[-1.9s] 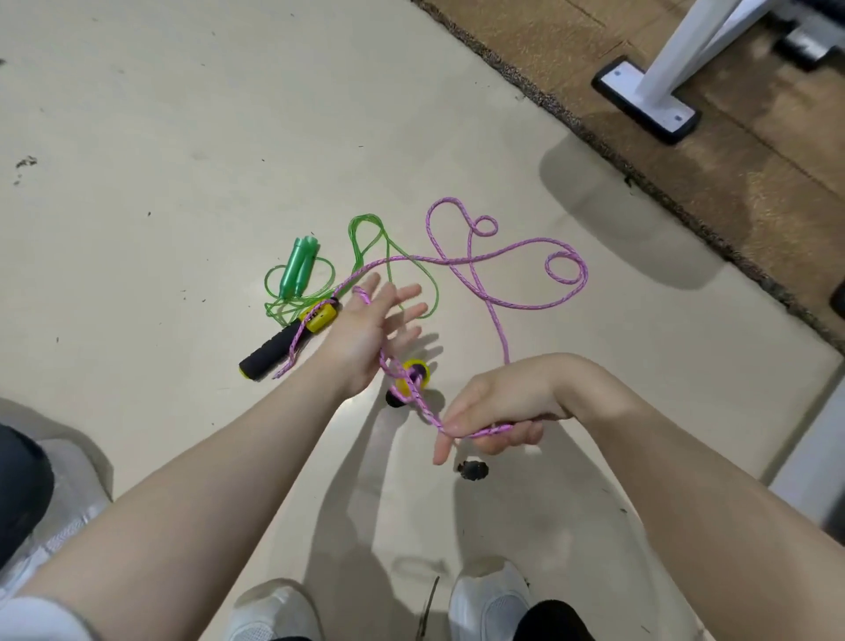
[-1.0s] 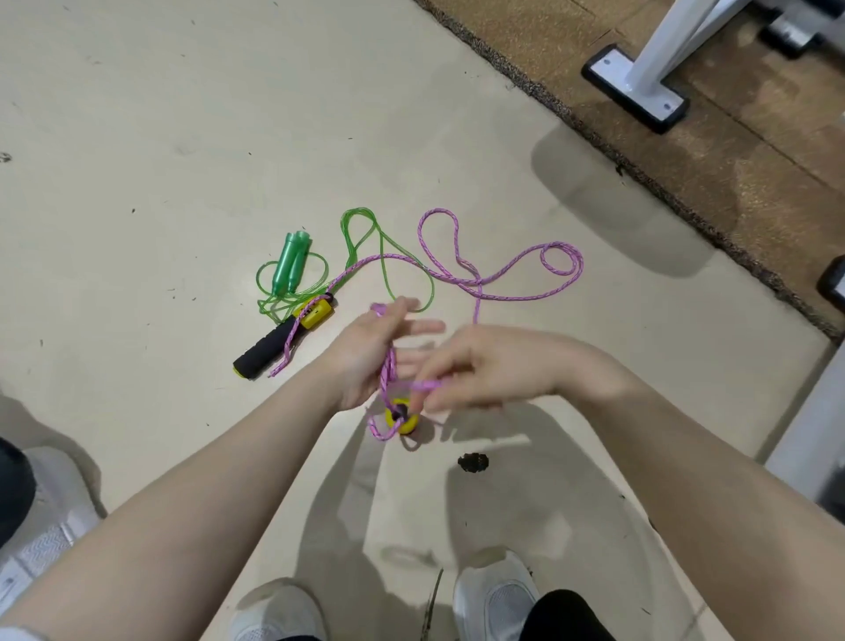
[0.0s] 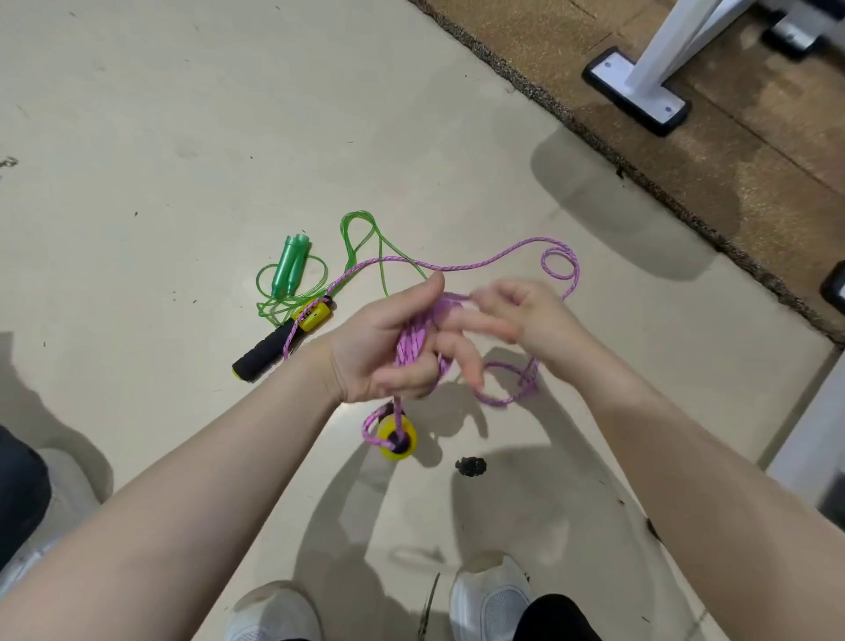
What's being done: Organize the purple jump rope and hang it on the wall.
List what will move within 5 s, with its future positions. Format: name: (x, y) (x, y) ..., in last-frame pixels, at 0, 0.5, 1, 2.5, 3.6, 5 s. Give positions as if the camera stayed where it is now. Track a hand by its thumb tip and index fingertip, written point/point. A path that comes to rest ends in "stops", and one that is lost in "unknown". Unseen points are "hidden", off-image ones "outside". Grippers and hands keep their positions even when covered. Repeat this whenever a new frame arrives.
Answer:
purple jump rope with black and yellow handles: (413, 341) (412, 371) (385, 340) (362, 323) (412, 347) (422, 347)
left hand: (457, 274)/(516, 338) (426, 279)/(455, 398) (405, 277)/(428, 293) (357, 256)/(384, 267) (444, 283)/(471, 364) (469, 283)/(497, 339)
right hand: (475, 293)/(484, 318) (448, 288)/(456, 312) (434, 447)/(405, 461) (431, 462)/(404, 464) (452, 270)/(448, 280) (461, 276)/(469, 284)

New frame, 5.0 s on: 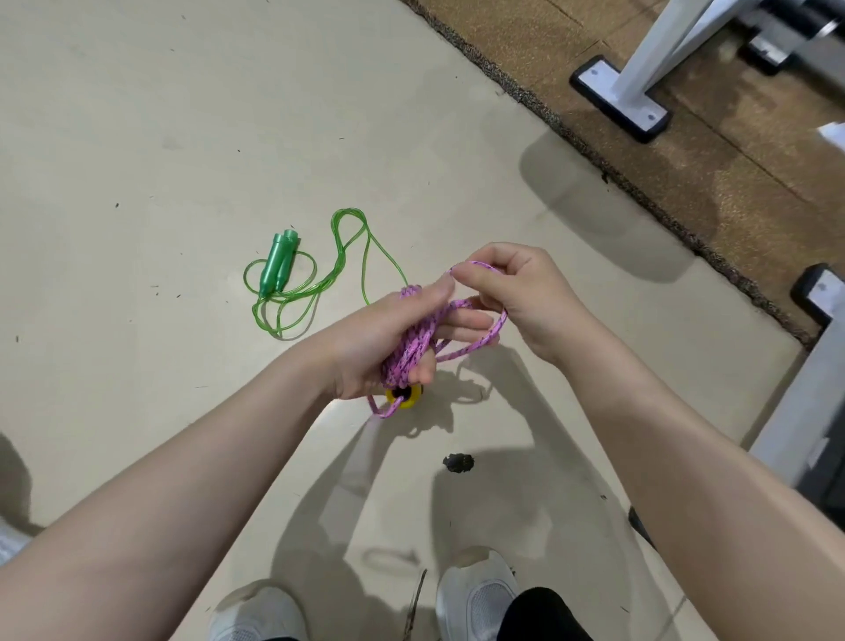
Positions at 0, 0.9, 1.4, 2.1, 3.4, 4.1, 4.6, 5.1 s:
purple jump rope with black and yellow handles: (412, 344) (355, 303) (467, 268) hidden hidden hidden hidden hidden
left hand: (462, 278)/(489, 334) (379, 263)/(386, 272) (466, 164)/(526, 305) unknown
right hand: (453, 272)/(461, 280) (434, 396)/(404, 402) (489, 218)/(493, 231) unknown

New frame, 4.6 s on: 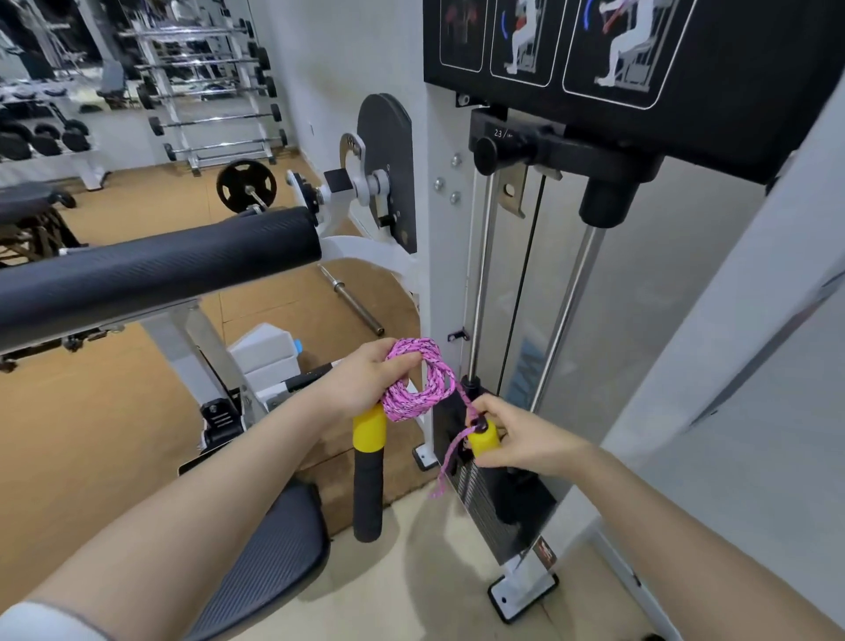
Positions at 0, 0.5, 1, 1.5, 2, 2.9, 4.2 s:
purple jump rope with black and yellow handles: (417, 386) (410, 416) (427, 430) (391, 366) (405, 351) (443, 389) (430, 390)
left hand: (420, 352)/(412, 370) (429, 392)/(414, 402) (445, 403)/(448, 415) (392, 340)/(394, 346) (406, 330)/(421, 328) (445, 374)/(458, 363) (422, 381)/(430, 375)
right hand: (472, 462)/(465, 430) (482, 297)/(476, 317) (433, 295)/(450, 279) (421, 380)/(413, 351) (459, 350)/(471, 312) (448, 378)/(438, 375) (445, 399)/(439, 369)

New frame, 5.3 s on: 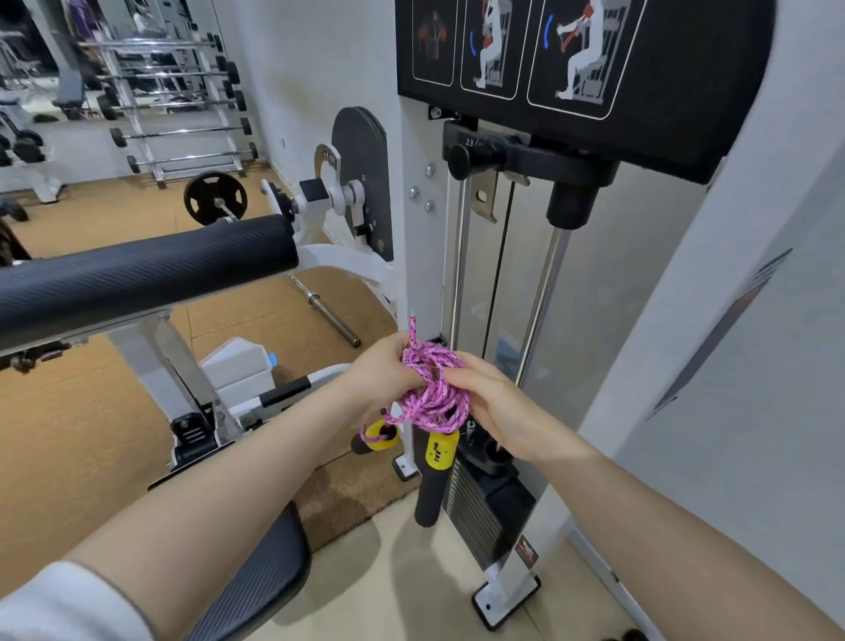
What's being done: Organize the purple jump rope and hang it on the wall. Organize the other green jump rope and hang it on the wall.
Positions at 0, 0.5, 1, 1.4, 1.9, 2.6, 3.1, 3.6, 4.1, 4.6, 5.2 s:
purple jump rope with black and yellow handles: (432, 390) (464, 388) (540, 365) outside hidden hidden hidden hidden hidden hidden hidden
left hand: (437, 374)/(439, 369) (464, 372)/(461, 353) (553, 308)/(570, 319) outside unknown
right hand: (434, 370)/(419, 364) (459, 390)/(447, 373) (534, 363)/(539, 287) (827, 295)/(791, 243) unknown

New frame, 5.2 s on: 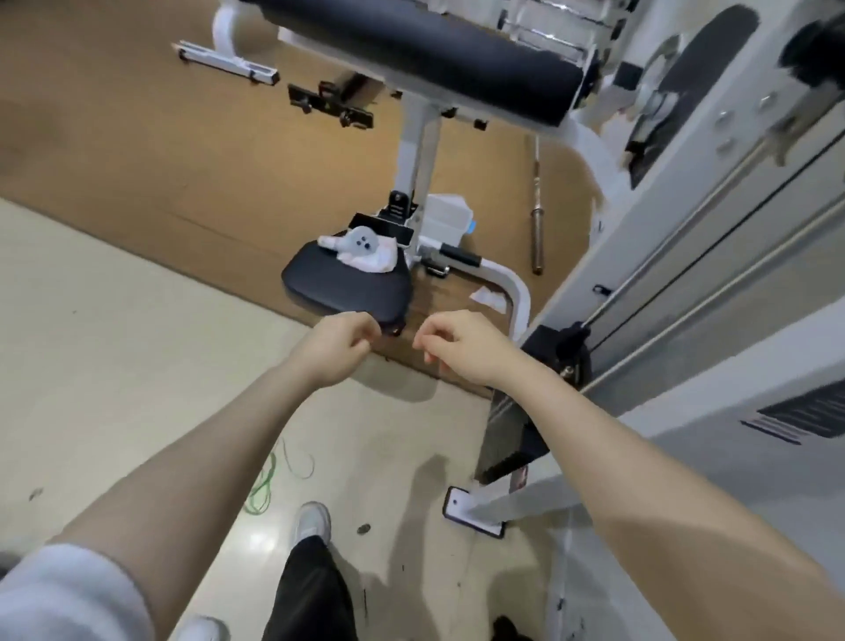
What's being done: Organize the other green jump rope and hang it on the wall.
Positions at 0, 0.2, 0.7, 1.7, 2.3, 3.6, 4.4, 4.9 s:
green jump rope with translucent green handles: (264, 482) (264, 482) (264, 482) (266, 427) (218, 223) (256, 149) (265, 141) (286, 144)
left hand: (360, 337)/(378, 334) (242, 351)/(258, 348) (183, 399)/(191, 397) (255, 403)/(254, 405) (217, 180)/(221, 169) (251, 126)/(239, 122) (271, 82)/(261, 94) (274, 120)/(265, 118)
right hand: (427, 334)/(417, 350) (310, 343)/(304, 354) (248, 396)/(253, 403) (268, 423)/(256, 422) (218, 216)/(201, 212) (285, 125)/(279, 131) (308, 118)/(291, 131) (295, 124)/(291, 135)

